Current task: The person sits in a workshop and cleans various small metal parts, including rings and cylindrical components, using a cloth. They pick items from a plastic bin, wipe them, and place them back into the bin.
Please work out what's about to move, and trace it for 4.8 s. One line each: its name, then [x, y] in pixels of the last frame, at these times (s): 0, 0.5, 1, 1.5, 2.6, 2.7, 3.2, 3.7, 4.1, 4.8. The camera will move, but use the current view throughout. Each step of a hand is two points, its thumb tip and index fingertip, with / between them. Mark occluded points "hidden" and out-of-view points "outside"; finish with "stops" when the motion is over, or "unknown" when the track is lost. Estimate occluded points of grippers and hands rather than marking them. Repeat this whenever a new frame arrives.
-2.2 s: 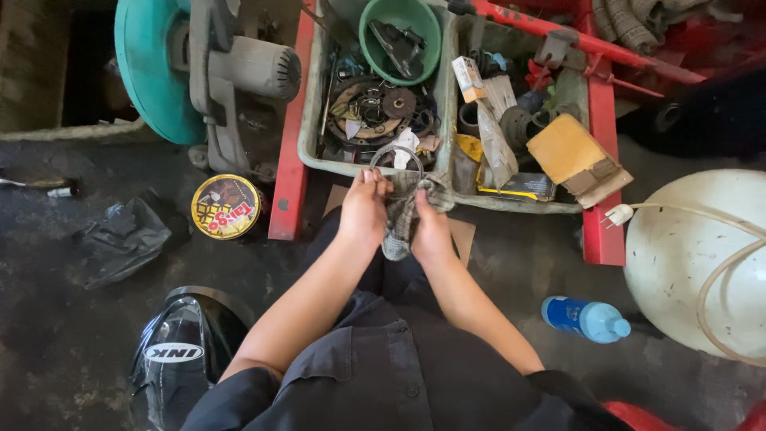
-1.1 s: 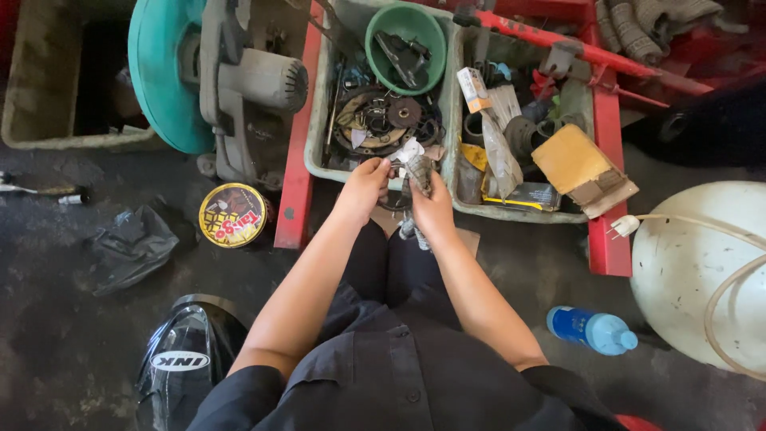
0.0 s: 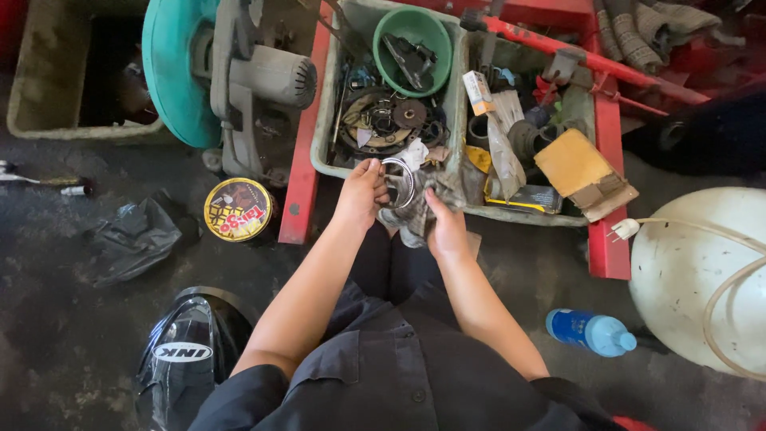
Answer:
gray checked cloth: [421, 206] [426, 197] [441, 187] [411, 205] [412, 205] [410, 208] [418, 217] [422, 213] [431, 212] [439, 209]
silver metal ring: [394, 183] [394, 190] [398, 192] [394, 198] [391, 197] [390, 190] [381, 175] [398, 187] [405, 198] [398, 194]
left hand: [378, 158]/[380, 171] [378, 164]/[381, 176] [378, 170]/[384, 180] [384, 175]/[387, 188] [374, 174]/[378, 185] [370, 173]/[375, 184] [353, 170]/[363, 178] [370, 187]/[379, 194] [368, 173]/[388, 177] [386, 170]/[383, 184]
right hand: [429, 194]/[431, 179] [428, 181]/[430, 168] [435, 183]/[445, 175] [408, 214]/[412, 184] [407, 209]/[413, 183] [407, 212]/[411, 193] [437, 203]/[438, 194] [420, 195]/[424, 191] [423, 196]/[424, 188] [463, 176]/[451, 176]

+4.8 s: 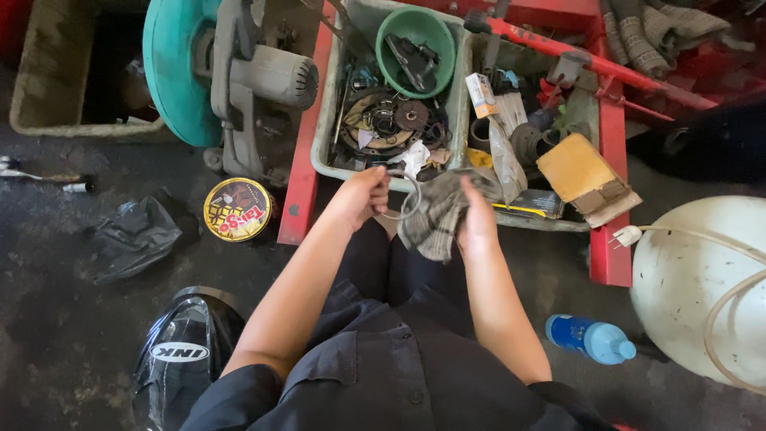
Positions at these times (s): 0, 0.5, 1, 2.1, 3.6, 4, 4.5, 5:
gray checked cloth: [440, 211] [420, 201] [412, 216] [486, 153] [426, 202] [454, 201] [417, 209] [434, 212]
silver metal ring: [399, 195] [396, 192] [383, 175] [415, 214] [407, 203] [401, 201] [396, 195] [387, 182]
left hand: [387, 170]/[384, 185] [376, 170]/[382, 182] [354, 164]/[364, 177] [402, 186]/[399, 201] [390, 171]/[406, 182] [383, 175]/[387, 190] [378, 173]/[383, 184] [362, 164]/[370, 176]
right hand: [465, 178]/[453, 178] [416, 201]/[424, 172] [409, 213]/[416, 187] [484, 153]/[486, 135] [427, 207]/[424, 183] [478, 181]/[479, 171] [418, 212]/[422, 184] [456, 203]/[461, 196]

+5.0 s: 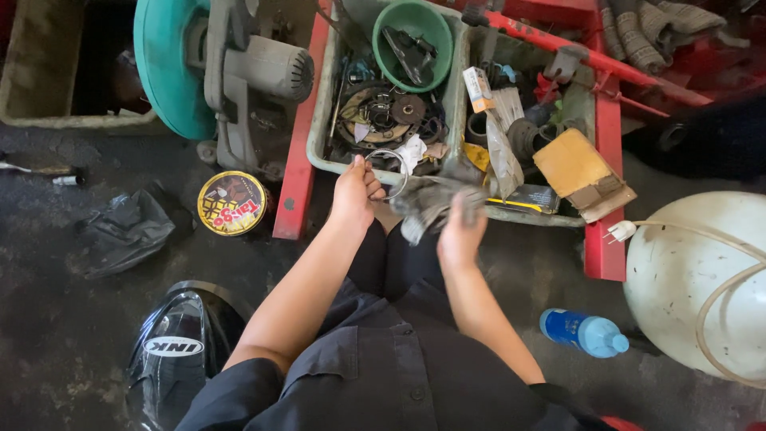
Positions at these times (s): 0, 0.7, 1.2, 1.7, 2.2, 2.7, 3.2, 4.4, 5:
gray checked cloth: [431, 205] [420, 223] [431, 209] [417, 219] [431, 215] [409, 230] [407, 228] [397, 167] [401, 132]
silver metal ring: [384, 174] [388, 174] [415, 186] [404, 196] [394, 197] [400, 197] [402, 195] [382, 137] [388, 105]
left hand: [358, 155]/[366, 168] [359, 165]/[370, 174] [383, 183]/[392, 193] [394, 170]/[406, 178] [382, 170]/[388, 182] [384, 176]/[393, 186] [386, 173]/[395, 185] [362, 120]/[371, 125] [376, 96]/[380, 96]
right hand: [453, 196]/[458, 189] [441, 205]/[462, 203] [436, 193]/[436, 183] [422, 203]/[434, 190] [448, 197]/[445, 186] [430, 200]/[417, 193] [424, 204]/[417, 197] [412, 150]/[416, 141] [416, 123]/[415, 116]

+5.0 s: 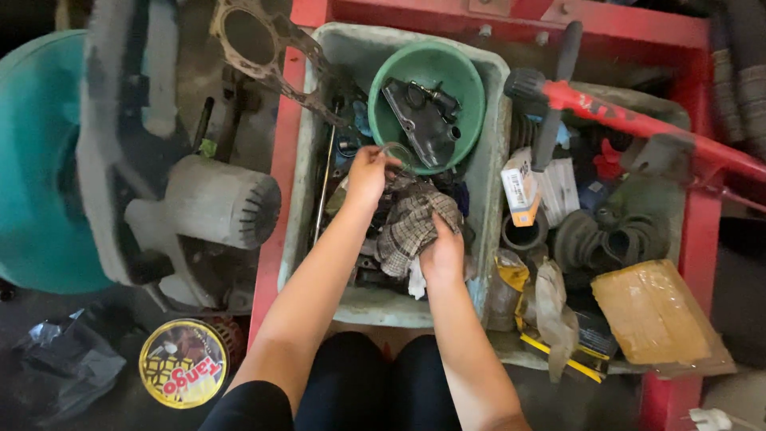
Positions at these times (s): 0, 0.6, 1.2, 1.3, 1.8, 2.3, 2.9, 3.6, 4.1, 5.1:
gray checked cloth: [414, 223] [419, 229] [438, 281] [437, 287] [433, 290] [432, 317] [428, 380] [434, 378] [437, 359] [411, 303]
silver metal ring: [397, 164] [405, 147] hidden hidden hidden hidden hidden hidden hidden hidden
black rubber gasket: hidden hidden hidden hidden hidden [353, 285] [366, 398] outside [316, 406] [334, 147]
thin wire ring: hidden hidden hidden hidden hidden hidden hidden [413, 350] [432, 326] [406, 262]
left hand: [382, 153]/[387, 149] [397, 155]/[381, 135] [359, 237]/[357, 224] [361, 226]/[359, 208] [373, 218]/[371, 210] [369, 254]/[376, 247] [381, 371]/[396, 356] [360, 425]/[378, 415] [321, 359]/[343, 353] [336, 141]/[339, 136]
right hand: [434, 214]/[434, 199] [443, 216]/[442, 202] [474, 277]/[470, 260] [470, 279]/[464, 262] [464, 285]/[460, 268] [466, 311]/[460, 290] [438, 375]/[448, 341] [443, 349]/[448, 339] [457, 328]/[458, 324] [436, 271]/[441, 260]

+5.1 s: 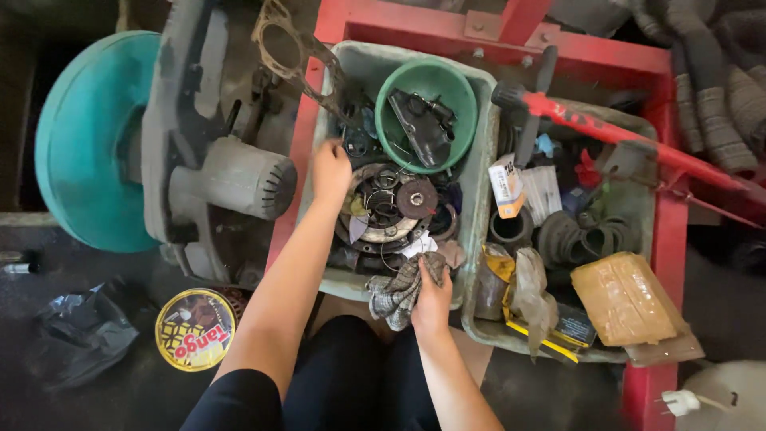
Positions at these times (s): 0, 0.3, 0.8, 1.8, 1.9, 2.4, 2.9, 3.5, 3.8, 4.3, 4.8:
gray checked cloth: [401, 291] [401, 287] [400, 302] [420, 344] [421, 352] [434, 371] [455, 367] [413, 366] [437, 352] [420, 367] [419, 360]
black rubber gasket: [339, 153] [303, 194] hidden hidden hidden hidden hidden hidden hidden hidden hidden
thin wire ring: [397, 254] [397, 259] [388, 270] [399, 336] [400, 342] [400, 383] [396, 407] [380, 349] [395, 350] [387, 349] [403, 346]
left hand: [341, 148]/[343, 144] [335, 152]/[319, 130] [378, 260]/[388, 250] [385, 342]/[389, 340] [384, 345]/[389, 345] [390, 376]/[397, 375] [380, 400]/[387, 395] [365, 334]/[373, 338] [378, 334]/[387, 336] [387, 339]/[391, 340] [399, 351]/[400, 347]
right hand: [423, 261]/[429, 253] [423, 258]/[430, 250] [415, 281]/[422, 269] [445, 337]/[444, 314] [448, 341]/[449, 318] [459, 363]/[458, 340] [489, 358]/[470, 338] [442, 362]/[437, 335] [476, 351]/[455, 328] [449, 362]/[435, 341] [436, 352]/[436, 325]

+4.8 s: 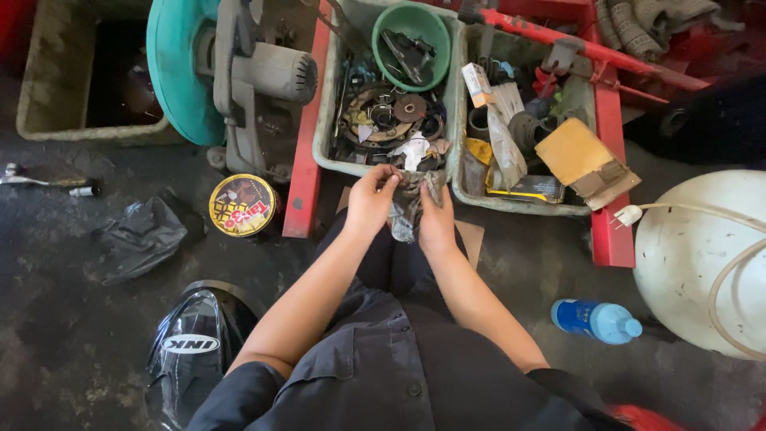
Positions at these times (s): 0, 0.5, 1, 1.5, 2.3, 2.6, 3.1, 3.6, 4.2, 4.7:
gray checked cloth: [413, 200] [416, 196] [415, 210] [400, 211] [409, 200] [402, 192] [393, 195] [392, 203] stops
thin wire ring: [399, 181] [385, 174] [379, 172] [393, 178] [359, 152] [368, 139] [379, 84] hidden hidden hidden
left hand: [395, 177]/[396, 175] [374, 167]/[375, 170] [372, 158]/[379, 164] [378, 185]/[380, 186] [356, 146]/[354, 148] [364, 141]/[361, 144] [368, 70]/[367, 78] [382, 110]/[375, 105] [377, 67]/[380, 64] [381, 65]/[385, 60]
right hand: [425, 184]/[424, 172] [422, 190]/[426, 169] [444, 188]/[437, 183] [405, 185]/[401, 181] [422, 184]/[429, 178] [415, 177]/[414, 173] [411, 184]/[411, 178] [413, 189]/[414, 184] stops

